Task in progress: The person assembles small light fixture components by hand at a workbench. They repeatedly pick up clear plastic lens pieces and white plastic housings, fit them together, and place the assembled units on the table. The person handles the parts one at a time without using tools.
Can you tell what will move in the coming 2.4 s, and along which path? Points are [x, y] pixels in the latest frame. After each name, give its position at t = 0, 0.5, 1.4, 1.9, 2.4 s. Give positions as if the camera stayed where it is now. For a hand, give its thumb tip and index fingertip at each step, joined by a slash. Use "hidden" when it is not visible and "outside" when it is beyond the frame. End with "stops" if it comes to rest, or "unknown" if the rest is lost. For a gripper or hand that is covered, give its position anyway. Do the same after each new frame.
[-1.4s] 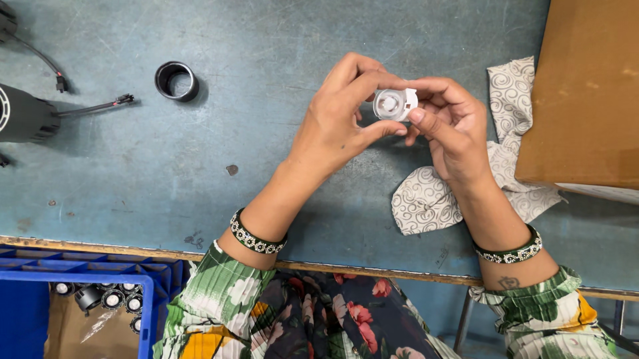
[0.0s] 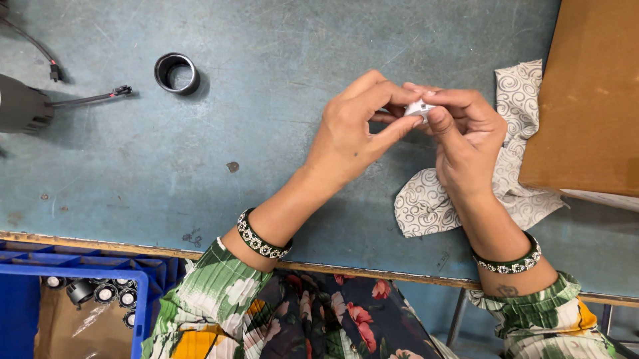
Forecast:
clear lens with white plastic housing: [418, 110] [415, 110] [411, 107] [457, 96] hidden
left hand: [415, 119]/[414, 95] [412, 119]/[416, 97] [401, 101]/[403, 94] [380, 72]/[377, 68] [93, 337]/[93, 327]
right hand: [433, 111]/[429, 97] [428, 109]/[425, 100] [424, 117]/[424, 86] [455, 119]/[469, 120] [485, 213]/[495, 210]

